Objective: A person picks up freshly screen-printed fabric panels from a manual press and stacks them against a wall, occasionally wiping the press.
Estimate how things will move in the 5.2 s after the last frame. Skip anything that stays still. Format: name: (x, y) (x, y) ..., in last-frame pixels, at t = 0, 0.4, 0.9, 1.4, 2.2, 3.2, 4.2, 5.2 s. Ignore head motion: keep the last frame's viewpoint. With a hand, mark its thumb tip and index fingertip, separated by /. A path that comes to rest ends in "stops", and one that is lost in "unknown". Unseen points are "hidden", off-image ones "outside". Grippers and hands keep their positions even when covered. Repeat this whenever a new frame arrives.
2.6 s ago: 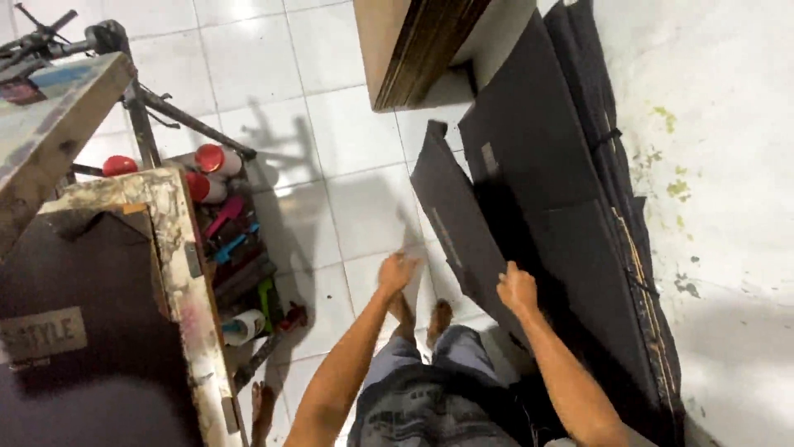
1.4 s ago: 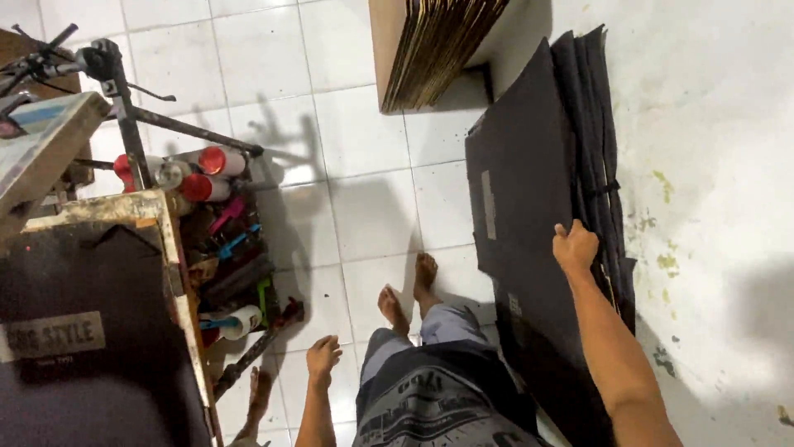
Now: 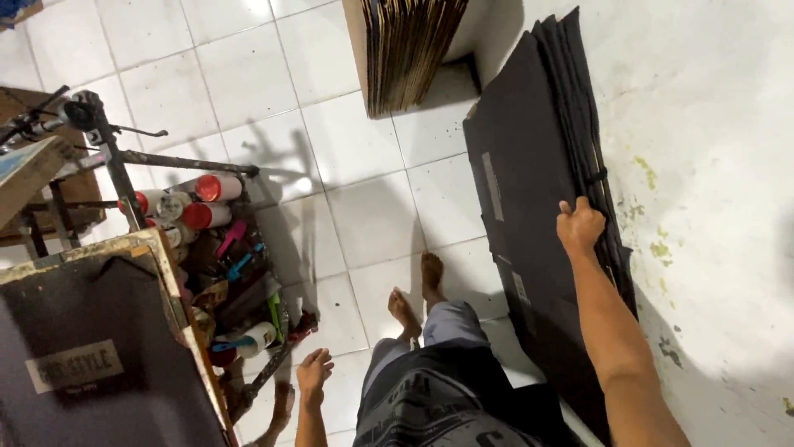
black printed fabric panel: (93, 379) (93, 379) (93, 379) (93, 379) (93, 379) (93, 379) outside (137, 438)
left hand: (326, 350)/(324, 350) (335, 346)/(333, 345) (339, 352)/(336, 350) (353, 349)/(350, 347) (326, 412)/(326, 411) outside outside outside
right hand: (561, 200)/(574, 213) (556, 193)/(570, 209) (562, 211)/(583, 198) (548, 301)/(574, 286) (553, 304)/(590, 287) (503, 384)/(512, 360) (383, 397)/(388, 380) (310, 421)/(309, 407)

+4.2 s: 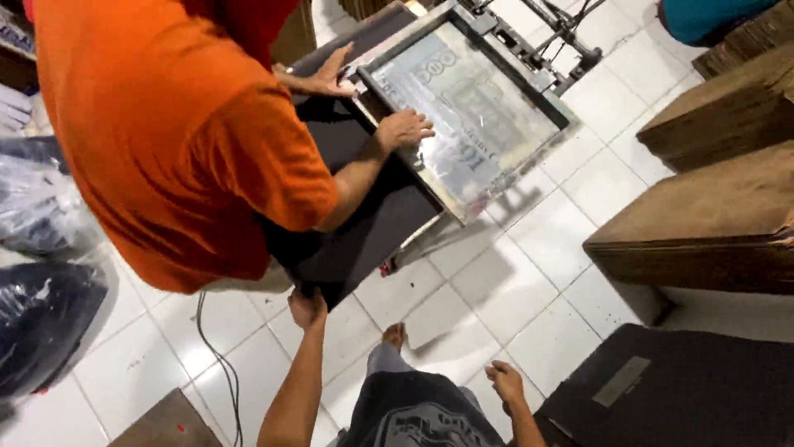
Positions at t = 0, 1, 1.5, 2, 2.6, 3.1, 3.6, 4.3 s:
black printed fabric panel: (347, 199) (367, 160) (360, 152) (439, 192) (596, 315) (592, 339) (638, 356) (608, 396)
left hand: (315, 286)/(305, 284) (305, 276)/(297, 280) (287, 264)/(279, 274) (353, 348)/(356, 329) (471, 392)/(502, 374) (559, 393)/(579, 391) (639, 366)/(647, 362) (628, 366)/(618, 365)
right hand: (488, 367)/(491, 363) (439, 308)/(441, 302) (395, 213)/(391, 207) (476, 279)/(481, 255) (679, 435)/(677, 405) (728, 412)/(718, 399) (745, 399)/(737, 393) outside/(590, 445)

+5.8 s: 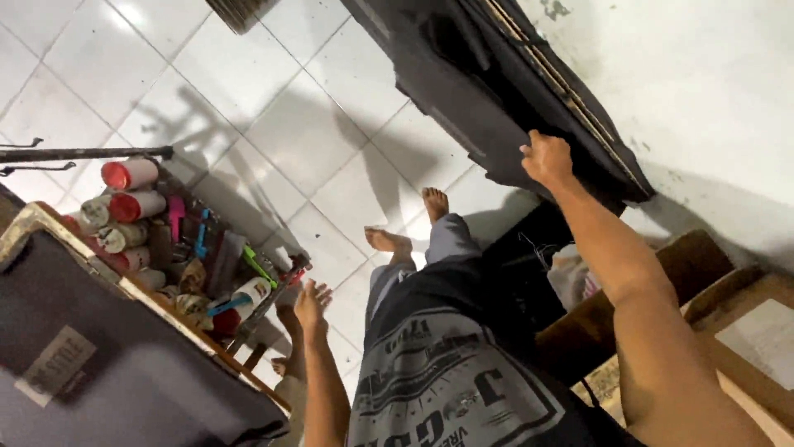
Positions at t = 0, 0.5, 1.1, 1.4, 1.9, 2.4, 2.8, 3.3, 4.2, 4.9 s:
black printed fabric panel: (484, 112) (528, 111) (529, 122) (501, 135) (455, 145) (455, 156) (239, 269) stops
black printed fabric panel: (105, 372) (105, 372) (105, 372) (105, 372) (105, 372) (105, 372) (105, 372) (105, 372) (138, 446) outside
left hand: (309, 281)/(314, 285) (333, 306)/(337, 312) (326, 293)/(330, 298) (336, 299)/(339, 305) (332, 295)/(336, 302) (338, 283)/(342, 290) (351, 307)/(357, 313) (336, 352)/(345, 348) (271, 428)/(281, 426) outside
right hand: (524, 148)/(532, 137) (549, 156)/(561, 146) (552, 147)/(567, 143) (550, 139)/(568, 143) (548, 138)/(570, 145) (555, 139)/(572, 144) (533, 118)/(546, 99) (441, 181)/(440, 167) (334, 246)/(341, 234) (272, 306)/(275, 294)

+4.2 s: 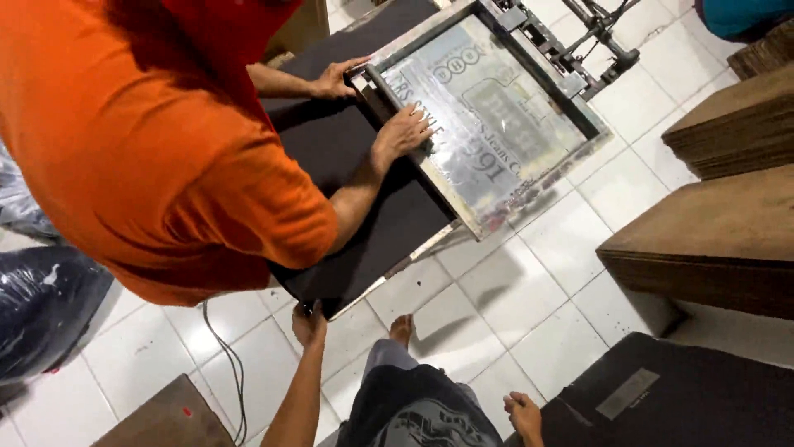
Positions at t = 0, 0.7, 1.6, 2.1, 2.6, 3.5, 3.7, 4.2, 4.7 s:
black printed fabric panel: (354, 192) (374, 181) (506, 254) (637, 344) (657, 358) (617, 375) (634, 366) (639, 362) (627, 389)
left hand: (317, 300)/(308, 304) (311, 296)/(307, 301) (349, 357)/(357, 353) (409, 255)/(399, 261) (464, 304)/(462, 288) (602, 416)/(608, 407) (638, 389)/(637, 386) (637, 362)/(634, 357) (649, 394)/(644, 385)
right hand: (506, 394)/(509, 395) (445, 317)/(447, 312) (549, 372)/(549, 340) outside outside (754, 416)/(748, 403) (768, 408)/(770, 401) (625, 388)/(635, 386) (591, 417)/(601, 419)

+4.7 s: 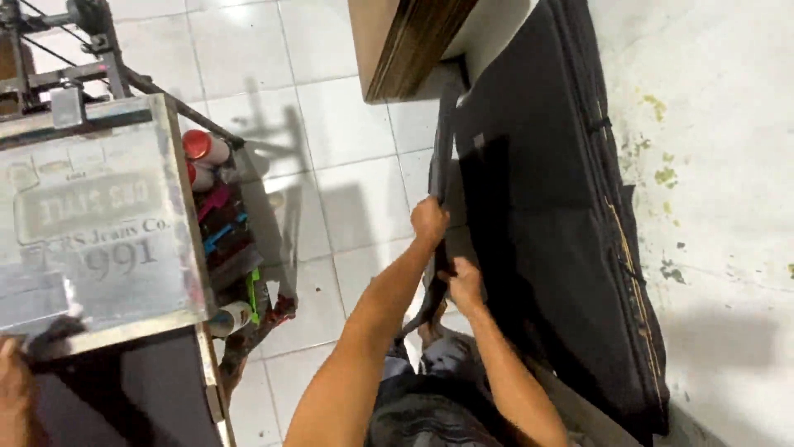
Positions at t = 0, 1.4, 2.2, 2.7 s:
black printed fabric panel: (440, 217) (478, 218) (525, 179) (524, 135)
left hand: (444, 214)/(436, 211) (422, 328)/(420, 314) (349, 333)/(348, 333) (443, 221)/(434, 219)
right hand: (439, 275)/(445, 266) (503, 244)/(507, 239) (561, 199)/(575, 211) (561, 165)/(568, 167)

